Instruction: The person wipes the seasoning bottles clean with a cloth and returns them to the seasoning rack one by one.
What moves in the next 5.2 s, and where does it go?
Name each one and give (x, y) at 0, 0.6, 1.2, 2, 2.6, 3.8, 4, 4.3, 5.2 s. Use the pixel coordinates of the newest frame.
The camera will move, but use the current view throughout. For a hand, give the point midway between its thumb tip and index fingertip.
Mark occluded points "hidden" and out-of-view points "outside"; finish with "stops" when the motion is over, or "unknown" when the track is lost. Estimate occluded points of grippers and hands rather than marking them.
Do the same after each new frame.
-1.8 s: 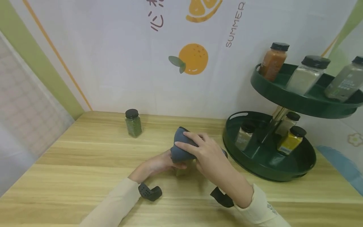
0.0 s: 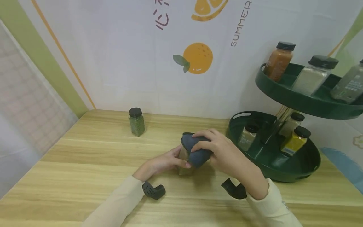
dark blue cloth: (197, 150) (211, 135) (193, 149) (213, 151) (191, 154) (211, 135) (212, 132) (210, 133) (192, 143)
black-capped glass bottle of tan seasoning: (185, 159) (189, 158) (189, 163) (187, 159) (185, 168) (173, 138) (175, 138) (183, 144) (181, 148)
left hand: (189, 154) (190, 156) (189, 160) (187, 157) (186, 158) (172, 134) (171, 134) (179, 139) (186, 148)
right hand: (201, 151) (213, 136) (195, 147) (215, 148) (194, 153) (212, 134) (214, 132) (212, 133) (194, 144)

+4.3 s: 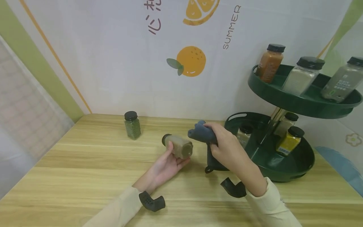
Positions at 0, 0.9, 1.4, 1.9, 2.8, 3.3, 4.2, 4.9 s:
dark blue cloth: (204, 134) (186, 145) (196, 148) (189, 143) (204, 151) (186, 148) (197, 140) (202, 154)
black-capped glass bottle of tan seasoning: (178, 146) (176, 150) (177, 148) (183, 156) (182, 152) (181, 156) (186, 153) (185, 155)
left hand: (174, 141) (181, 150) (178, 147) (188, 154) (185, 154) (189, 157) stops
right hand: (205, 134) (189, 146) (201, 147) (192, 144) (206, 151) (192, 148) (200, 141) (203, 155)

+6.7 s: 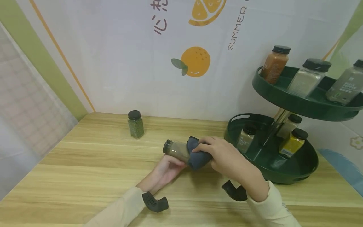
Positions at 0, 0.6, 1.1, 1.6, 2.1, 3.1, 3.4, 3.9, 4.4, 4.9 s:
dark blue cloth: (198, 155) (195, 139) (195, 153) (211, 154) (193, 151) (207, 149) (201, 139) (200, 142) (204, 137) (202, 138)
black-capped glass bottle of tan seasoning: (178, 151) (186, 154) (179, 151) (183, 150) (181, 149) (182, 150) (185, 150) (187, 152) (189, 150) (184, 149)
left hand: (181, 156) (187, 157) (184, 157) (182, 153) (185, 156) (182, 155) (185, 155) (185, 146) (186, 148) (182, 147)
right hand: (201, 153) (196, 141) (198, 152) (210, 153) (196, 148) (208, 149) (203, 141) (202, 142) (205, 137) (203, 138)

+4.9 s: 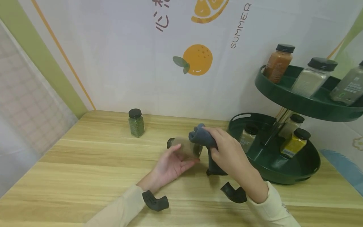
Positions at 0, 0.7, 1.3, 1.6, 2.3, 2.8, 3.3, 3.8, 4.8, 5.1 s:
dark blue cloth: (203, 137) (198, 147) (212, 139) (207, 138) (198, 145) (205, 139) (195, 145) (199, 148) (203, 144) (206, 136)
black-capped glass bottle of tan seasoning: (185, 148) (187, 154) (181, 142) (193, 156) (185, 150) (178, 142) (191, 159) (185, 150) (181, 146) (186, 148)
left hand: (183, 146) (190, 155) (178, 142) (190, 154) (186, 149) (176, 141) (192, 153) (183, 146) (177, 145) (181, 145)
right hand: (205, 137) (204, 148) (216, 139) (210, 138) (202, 146) (209, 139) (198, 144) (203, 148) (204, 142) (205, 134)

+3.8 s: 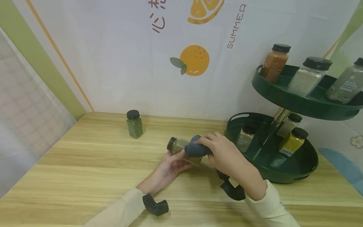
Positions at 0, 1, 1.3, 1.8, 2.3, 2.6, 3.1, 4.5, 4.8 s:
dark blue cloth: (196, 148) (201, 144) (203, 136) (201, 137) (209, 134) (199, 139) (202, 139) (205, 139) (207, 139)
black-capped glass bottle of tan seasoning: (183, 150) (179, 146) (184, 149) (181, 149) (180, 148) (188, 156) (178, 148) (188, 152) (179, 145)
left hand: (181, 147) (175, 145) (179, 146) (175, 145) (175, 145) (182, 149) (172, 144) (185, 151) (176, 142)
right hand: (201, 148) (201, 142) (202, 135) (200, 137) (209, 134) (202, 138) (205, 142) (205, 141) (209, 140)

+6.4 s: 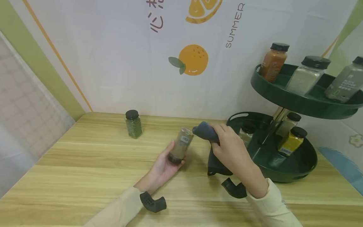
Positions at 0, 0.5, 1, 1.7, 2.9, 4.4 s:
dark blue cloth: (207, 134) (198, 140) (199, 148) (195, 145) (202, 137) (204, 140)
black-capped glass bottle of tan seasoning: (181, 146) (181, 147) (179, 146) (182, 151) (176, 140) (185, 148)
left hand: (174, 141) (173, 143) (168, 141) (177, 143) (170, 141) (179, 147)
right hand: (207, 134) (200, 141) (204, 149) (197, 146) (204, 137) (203, 137)

